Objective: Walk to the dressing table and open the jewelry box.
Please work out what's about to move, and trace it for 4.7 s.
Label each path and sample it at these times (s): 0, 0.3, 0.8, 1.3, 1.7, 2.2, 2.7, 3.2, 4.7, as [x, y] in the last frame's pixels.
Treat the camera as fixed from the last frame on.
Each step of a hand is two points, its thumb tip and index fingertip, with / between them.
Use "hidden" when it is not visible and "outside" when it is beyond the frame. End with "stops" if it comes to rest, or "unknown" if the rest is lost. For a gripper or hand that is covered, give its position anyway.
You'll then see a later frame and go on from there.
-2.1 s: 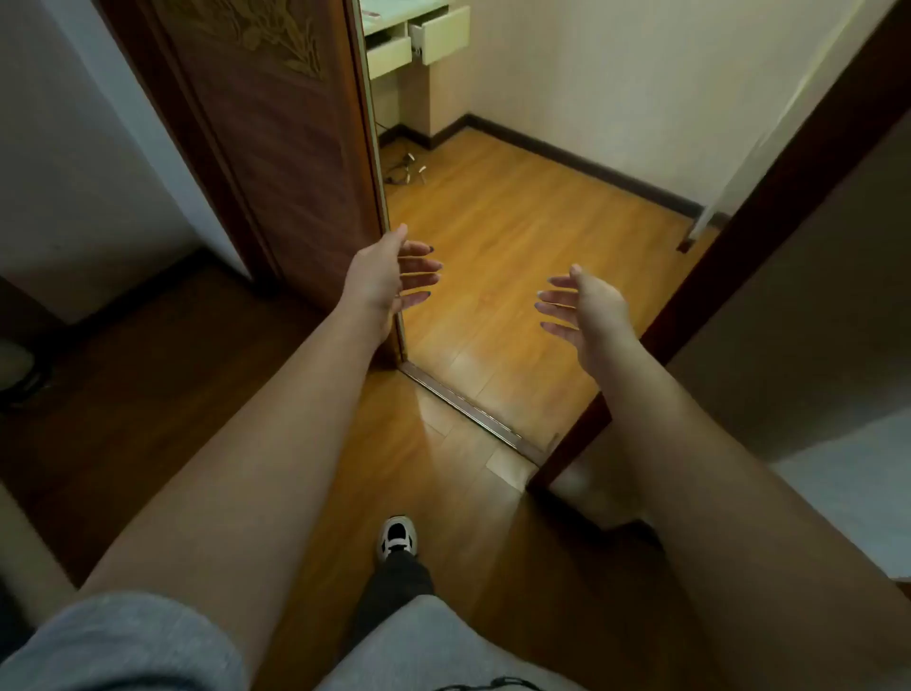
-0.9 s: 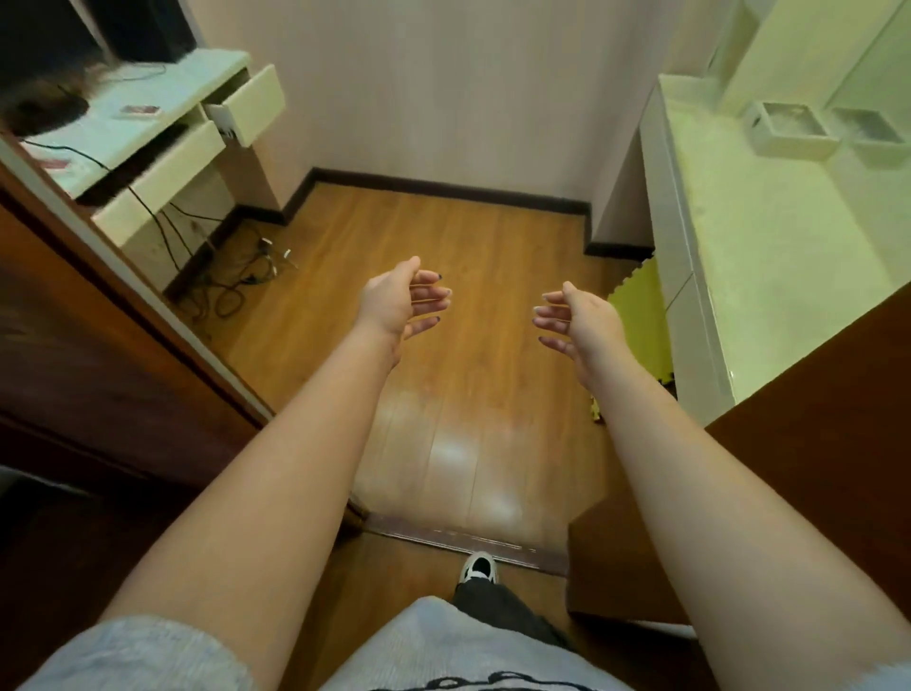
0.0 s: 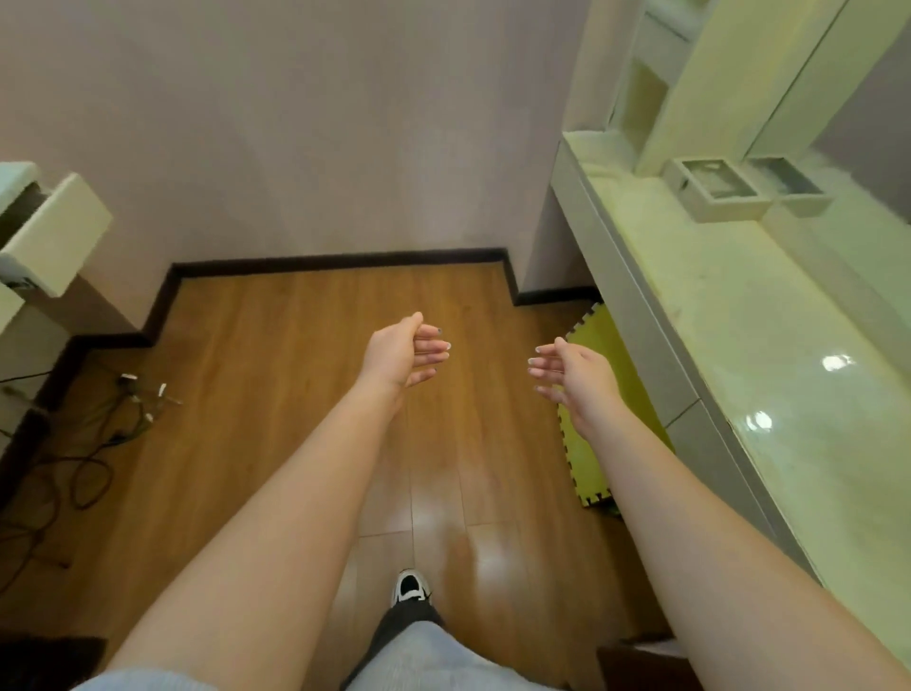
beige jewelry box with glass lid: [716, 188] [716, 188] [716, 188] [716, 188] [716, 188] [716, 188] [716, 188] [712, 188] [718, 230]
left hand: [416, 318]/[441, 335] [411, 252]/[432, 270] [461, 204]/[475, 221] [556, 128]/[563, 145] [631, 128]/[635, 142] [689, 119]/[687, 131] [699, 133]/[697, 144] [677, 172]/[702, 164] [666, 213]/[701, 207]
right hand: [561, 342]/[538, 352] [543, 286]/[522, 294] [560, 237]/[544, 244] [651, 181]/[636, 183] [703, 190]/[689, 190] [736, 181]/[724, 180] [739, 183]/[731, 184] [693, 198]/[735, 193] [703, 247]/[743, 240]

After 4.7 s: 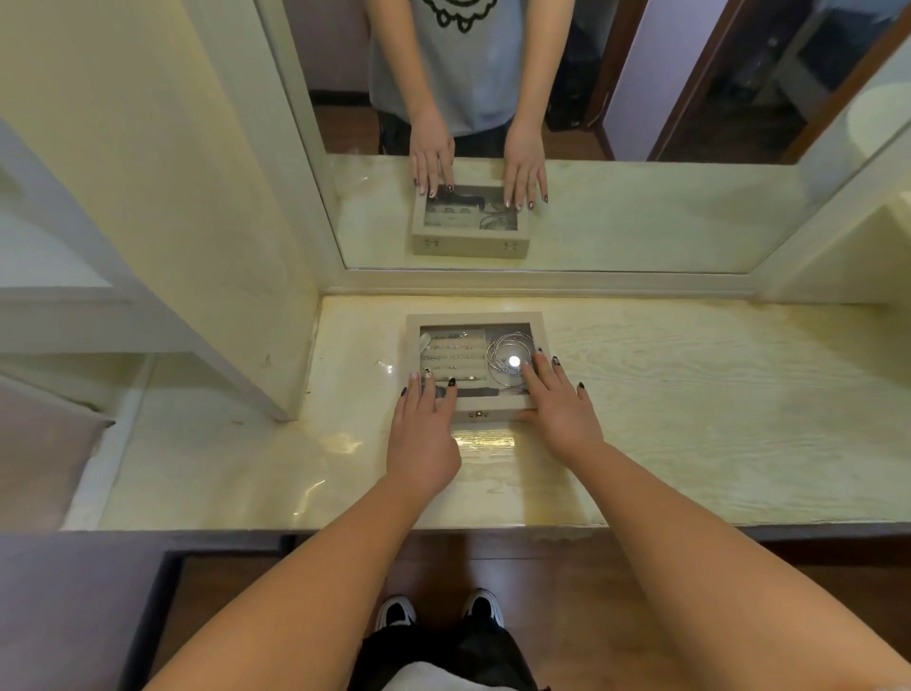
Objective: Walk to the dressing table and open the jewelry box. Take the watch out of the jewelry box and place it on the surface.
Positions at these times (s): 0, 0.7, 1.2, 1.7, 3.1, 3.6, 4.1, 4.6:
beige jewelry box with glass lid: [475, 362] [480, 366] [480, 366] [481, 366] [483, 387] [480, 371] stops
left hand: [441, 431]/[449, 377] [420, 397]/[427, 391] [419, 400]/[419, 385] [417, 398]/[418, 384] [384, 335]/[410, 334] [404, 291]/[416, 288] [409, 303]/[421, 279] [390, 311]/[387, 289]
right hand: [519, 406]/[527, 355] [500, 413]/[490, 430] [485, 418]/[468, 426] [483, 409]/[473, 421] [591, 341]/[569, 329] [580, 303]/[556, 288] [578, 295]/[550, 281] [584, 303]/[567, 297]

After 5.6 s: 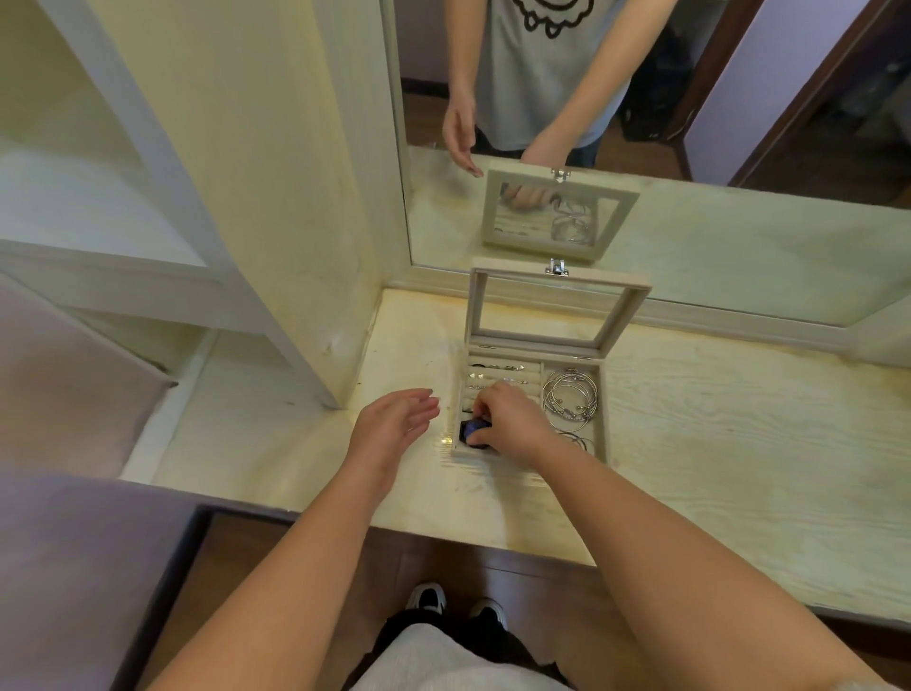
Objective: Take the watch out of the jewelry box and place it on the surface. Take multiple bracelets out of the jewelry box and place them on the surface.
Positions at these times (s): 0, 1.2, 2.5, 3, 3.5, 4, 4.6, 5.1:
black watch with blue dial: [474, 430] [556, 400] [811, 410] [779, 425] [769, 430] [761, 435] stops
left hand: [413, 403]/[429, 395] [542, 396]/[544, 377] [770, 390]/[757, 388] [751, 410]/[734, 407] [750, 411]/[731, 413] [748, 411]/[733, 418] [698, 374]/[709, 391] [550, 378]/[568, 384]
right hand: [469, 438]/[477, 415] [546, 383]/[557, 387] [783, 441]/[772, 448] [765, 454]/[762, 463] [757, 459]/[759, 475] [763, 486]/[769, 503] [786, 445]/[760, 455] [662, 406]/[645, 411]

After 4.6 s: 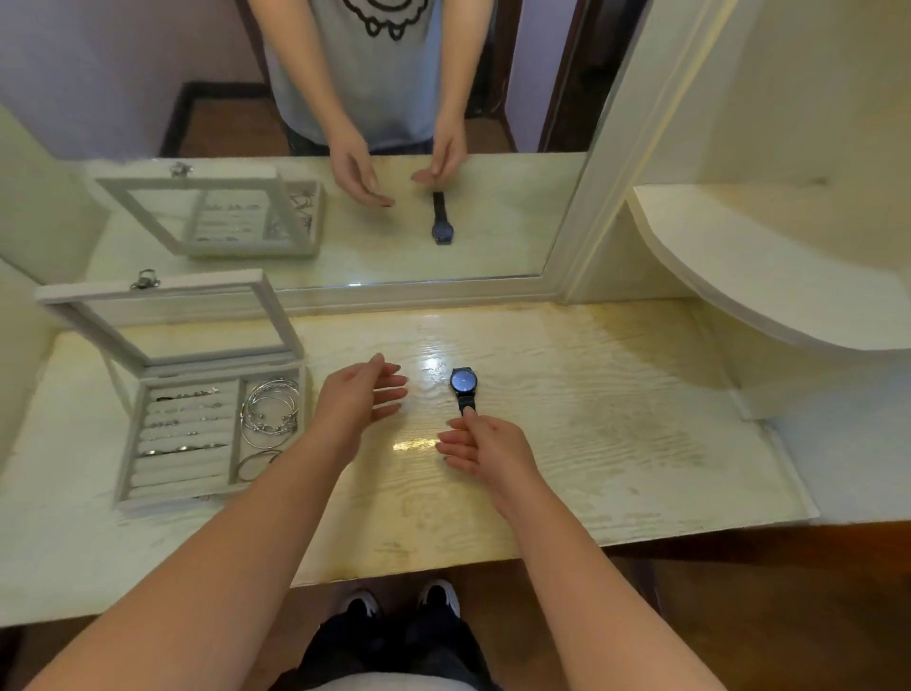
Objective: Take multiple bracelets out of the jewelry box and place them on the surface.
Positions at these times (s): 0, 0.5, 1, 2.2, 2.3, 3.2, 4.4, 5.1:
silver multi-ring bangle: [270, 406] [270, 406] [270, 406] [266, 403] [267, 400] [251, 397] [248, 378] [448, 376]
left hand: [379, 358]/[398, 372] [199, 401]/[226, 402] [161, 398]/[185, 398] [186, 397]/[206, 391] [197, 397]/[218, 392] [231, 403]/[226, 396] [223, 374]/[227, 366] [428, 375]/[426, 361]
right hand: [464, 410]/[447, 426] [337, 401]/[325, 410] [286, 394]/[276, 400] [291, 391]/[285, 390] [293, 388]/[287, 390] [275, 383]/[286, 390] [272, 372]/[270, 367] [474, 369]/[472, 363]

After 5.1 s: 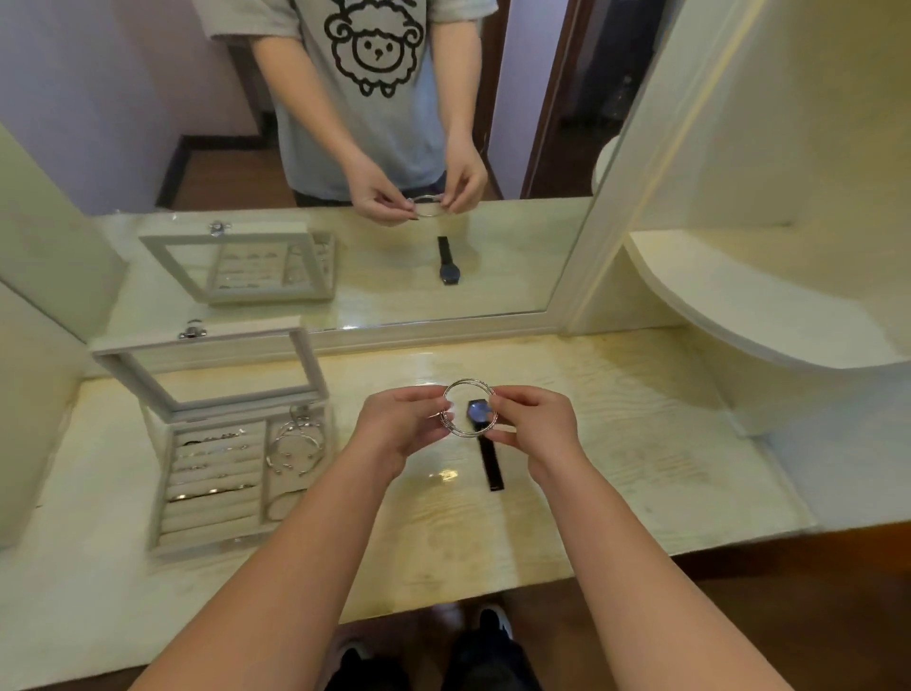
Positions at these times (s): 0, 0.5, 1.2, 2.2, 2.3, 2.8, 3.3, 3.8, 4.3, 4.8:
silver multi-ring bangle: [468, 407] [538, 401] stops
left hand: [450, 408]/[446, 395] [520, 401]/[516, 396] [516, 399]/[520, 392] [448, 380]/[465, 392] [419, 386]/[444, 396] [261, 427]/[302, 431] [192, 432]/[233, 442] [187, 427]/[222, 435] [240, 413]/[264, 435] [271, 429]/[271, 424]
right hand: [491, 400]/[489, 394] [555, 397]/[553, 390] [560, 399]/[555, 396] [556, 364]/[536, 380] [540, 365]/[517, 383] [392, 415]/[374, 436] [319, 429]/[314, 431] [314, 427]/[310, 433] [309, 423]/[299, 426] [310, 435]/[307, 419]

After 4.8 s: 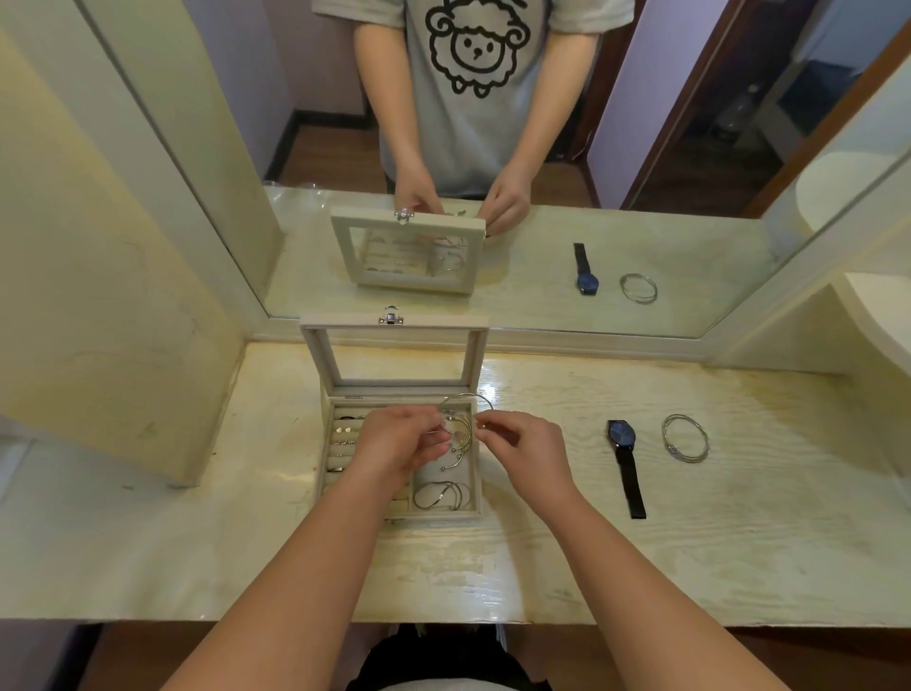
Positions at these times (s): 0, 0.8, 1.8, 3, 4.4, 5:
thin silver open cuff bracelet: [465, 419] [566, 423] [757, 437] [759, 437] [742, 444] [742, 444]
left hand: [439, 421]/[441, 416] [539, 424]/[544, 414] [735, 438]/[736, 432] [722, 427]/[711, 418] [388, 439]/[399, 437] [383, 422]/[386, 426]
right hand: [478, 434]/[474, 417] [584, 421]/[579, 421] [768, 437]/[769, 433] [776, 419]/[766, 422] [494, 451]/[479, 461] [471, 447]/[462, 449]

